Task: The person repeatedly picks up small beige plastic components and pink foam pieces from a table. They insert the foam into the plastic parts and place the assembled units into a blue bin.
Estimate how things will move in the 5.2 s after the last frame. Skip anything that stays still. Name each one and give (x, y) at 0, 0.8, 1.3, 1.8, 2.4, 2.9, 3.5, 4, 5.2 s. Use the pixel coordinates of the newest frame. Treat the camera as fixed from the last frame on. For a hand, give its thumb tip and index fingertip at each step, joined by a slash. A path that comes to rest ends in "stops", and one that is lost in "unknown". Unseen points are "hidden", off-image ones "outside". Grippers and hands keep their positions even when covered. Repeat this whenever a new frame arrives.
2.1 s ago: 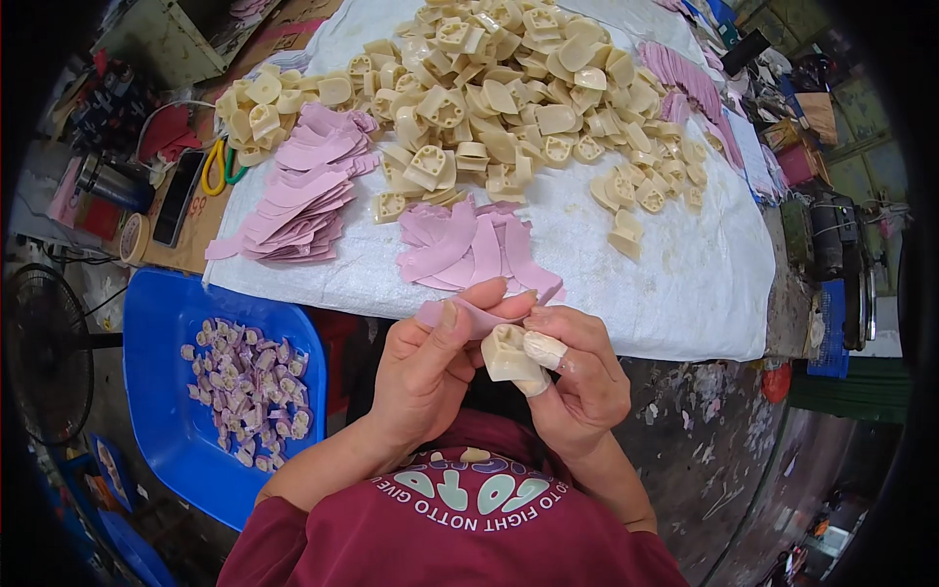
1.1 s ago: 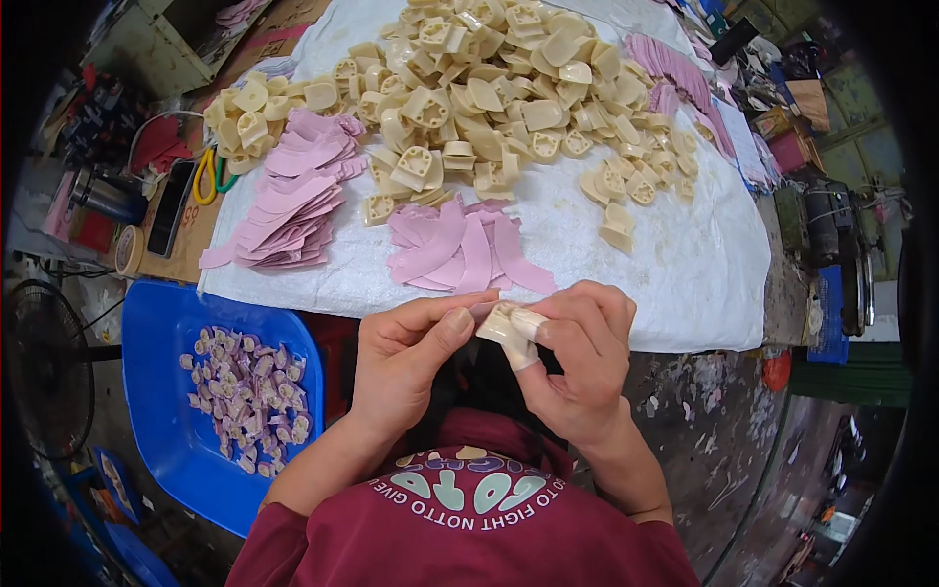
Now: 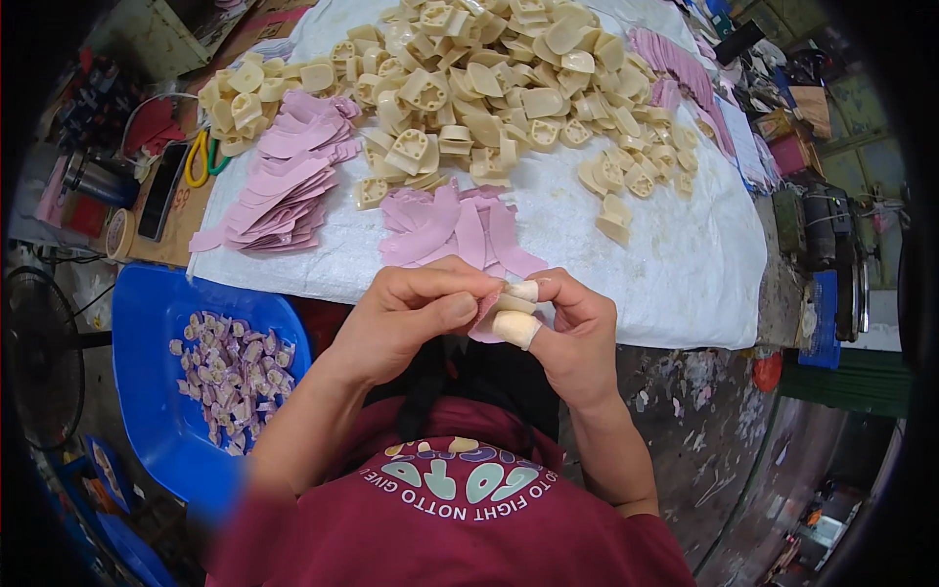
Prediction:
beige plastic heel block: (512, 305) (462, 302) (497, 321) (495, 295) (486, 303) (494, 293) (458, 303) (453, 293) (485, 321)
pink foam strip: (487, 318) (509, 279) (527, 314) (516, 305) (486, 319) (482, 293) (461, 288) (460, 282) (480, 333)
left hand: (475, 306)/(494, 289) (459, 331)/(455, 307) (470, 342)/(487, 330) (483, 310)/(490, 299) (485, 313)/(483, 304) (484, 301)/(475, 258) (429, 261)/(456, 222) (448, 260)/(455, 218) (460, 340)/(501, 274)
right hand: (498, 323)/(515, 308) (491, 344)/(547, 251) (549, 331)/(529, 306) (516, 324)/(517, 292) (504, 316)/(508, 296) (516, 299)/(529, 285) (479, 289)/(457, 251) (465, 299)/(453, 251) (508, 303)/(493, 292)

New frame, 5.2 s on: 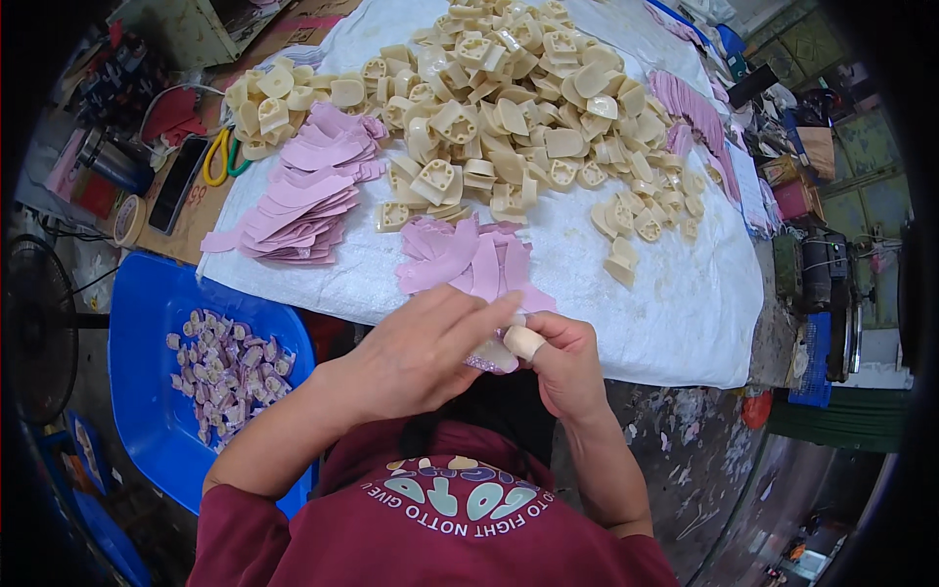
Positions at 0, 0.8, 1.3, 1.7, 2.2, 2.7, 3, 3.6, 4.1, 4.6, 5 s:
beige plastic heel block: (494, 352) (501, 332) (505, 331) (500, 359) (289, 340) hidden hidden hidden hidden hidden hidden
pink foam strip: (489, 364) (504, 312) (505, 312) (504, 350) (299, 338) hidden hidden hidden hidden hidden hidden
pink foam strip: (521, 276) (521, 276) (521, 276) (521, 276) (521, 276) (561, 285) (581, 344) (536, 270) (537, 252) (441, 189) (518, 232)
beige plastic heel block: (624, 252) (624, 252) (624, 252) (624, 252) (624, 252) (624, 252) (624, 252) (602, 262) (491, 299) (420, 263) (482, 292)
beige plastic heel block: (619, 270) (619, 270) (619, 270) (619, 270) (619, 270) (619, 270) (619, 270) (600, 280) (495, 345) (622, 283) (636, 273)
left hand: (469, 369)/(516, 311) (514, 349)/(491, 313) (491, 326)/(492, 290) (496, 320)/(523, 294) (261, 300)/(290, 327) (318, 351)/(312, 313) (527, 320)/(537, 309) (453, 239)/(490, 237) (484, 224)/(521, 253) (373, 202)/(441, 234) (441, 239)/(490, 247)
right hand: (517, 337)/(503, 324) (538, 309)/(513, 295) (526, 325)/(516, 305) (501, 361)/(489, 358) (463, 347)/(470, 326) (566, 312)/(569, 298) (577, 341)/(584, 326) (605, 300)/(609, 280) (502, 347)/(510, 327) (631, 281)/(640, 264) (472, 316)/(472, 290)

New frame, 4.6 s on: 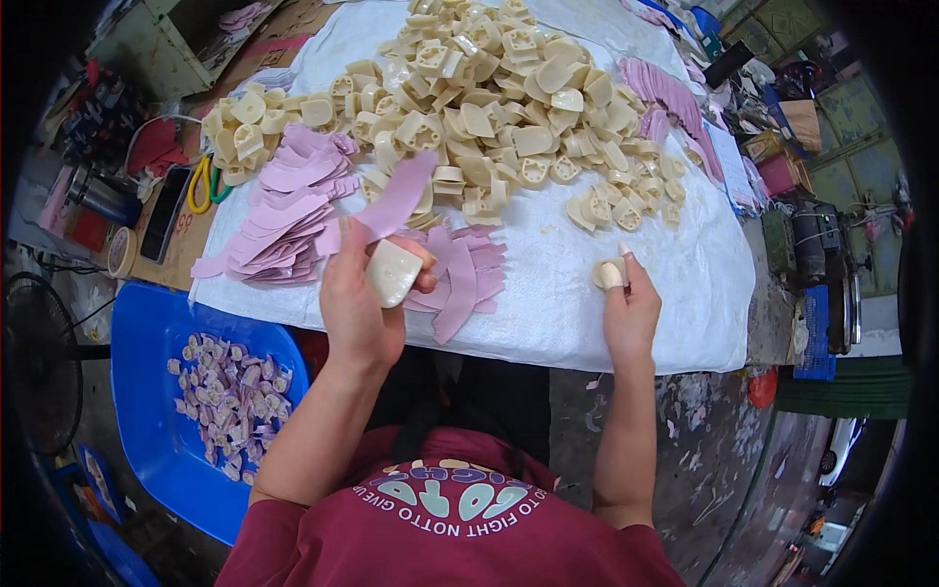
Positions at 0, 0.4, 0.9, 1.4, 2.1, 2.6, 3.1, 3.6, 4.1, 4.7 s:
pink foam strip: (393, 203) (462, 237) (417, 262) (425, 282) (435, 296) (447, 333) (460, 339) (471, 352) (509, 328) (516, 332)
beige plastic heel block: (392, 273) (453, 297) (445, 327) (459, 325) (471, 308) (478, 323) (491, 325) (498, 325) (474, 331) (502, 339)
left hand: (343, 219)/(411, 243) (407, 249)/(460, 251) (391, 251)/(415, 235) (410, 274)/(448, 256) (435, 295)/(460, 283) (448, 311)/(463, 310) (463, 322)/(484, 306) (474, 323)/(482, 322) (462, 348)/(464, 328) (480, 356)/(496, 343)
right hand: (613, 272)/(622, 253) (447, 321)/(446, 295) (456, 353)/(463, 312) (479, 338)/(497, 315) (498, 330)/(514, 315) (501, 341)/(504, 321) (487, 346)/(499, 327) (486, 342)/(496, 334) (495, 356)/(528, 294) (539, 350)/(522, 323)

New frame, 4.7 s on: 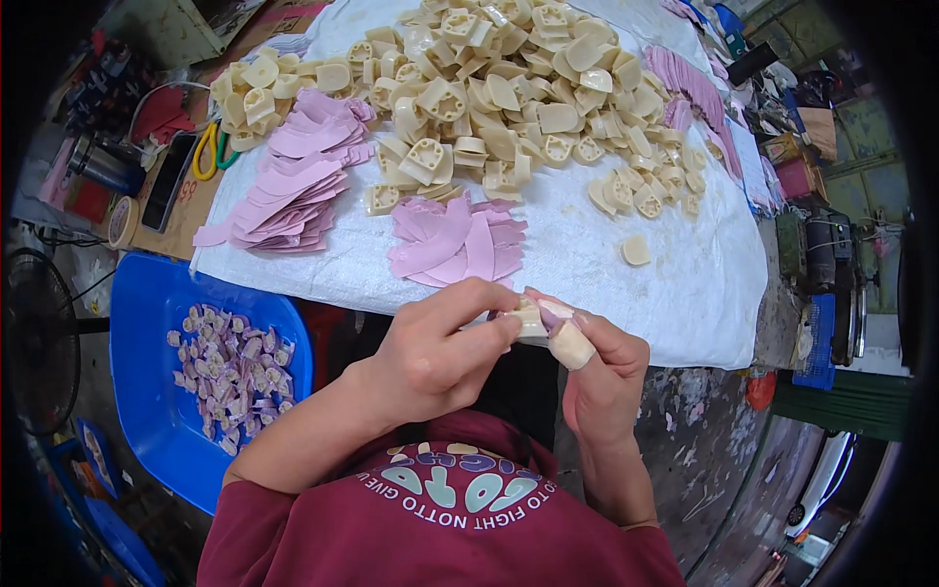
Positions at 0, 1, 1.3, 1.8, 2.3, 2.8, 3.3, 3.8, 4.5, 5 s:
pink foam strip: (552, 316) (511, 326) (490, 328) (463, 307) (484, 281) (472, 268) (484, 278) (489, 331) (492, 340) (485, 285)
beige plastic heel block: (527, 321) (510, 305) (493, 316) (466, 280) (480, 299) (463, 289) (485, 294) (492, 316) (499, 337) (484, 301)
left hand: (498, 337)/(519, 325) (504, 316)/(500, 314) (488, 323)/(485, 323) (444, 261)/(483, 239) (463, 252)/(480, 216) (460, 247)/(474, 214) (468, 285)/(467, 221) (491, 342)/(489, 231) (469, 339)/(489, 299) (482, 326)/(476, 276)
right hand: (561, 335)/(545, 305) (532, 325)/(534, 300) (521, 324)/(521, 310) (498, 324)/(507, 289) (494, 281)/(482, 241) (478, 282)/(467, 249) (477, 317)/(485, 252) (542, 283)/(518, 252) (514, 324)/(510, 301) (518, 278)/(502, 267)

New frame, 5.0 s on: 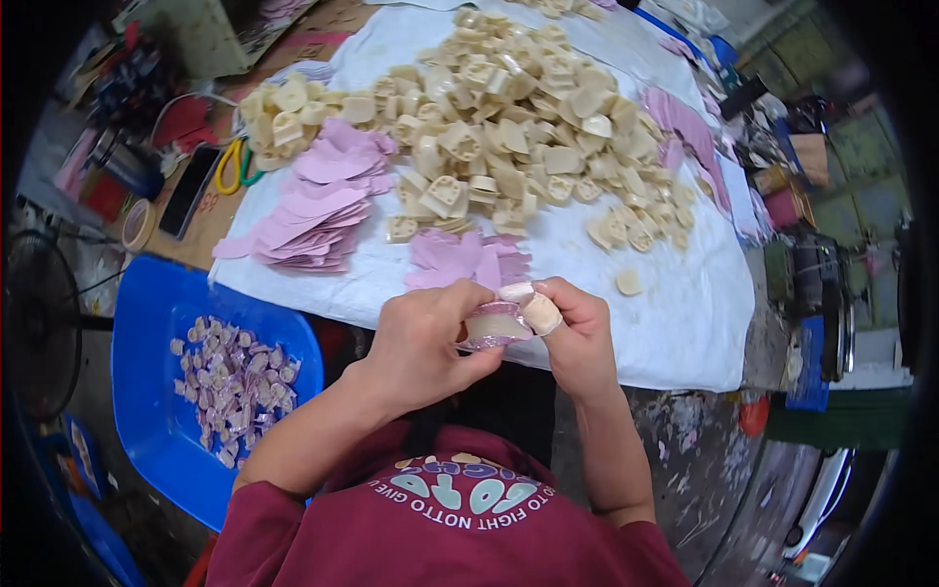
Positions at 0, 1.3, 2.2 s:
pink foam strip: (496, 311) (492, 292) (334, 337)
beige plastic heel block: (494, 326) (495, 289) (330, 325)
left hand: (492, 348)/(488, 303) (479, 301)/(485, 249) (297, 277)/(337, 302)
right hand: (525, 306)/(511, 296) (519, 295)/(507, 270) (421, 353)/(396, 347)

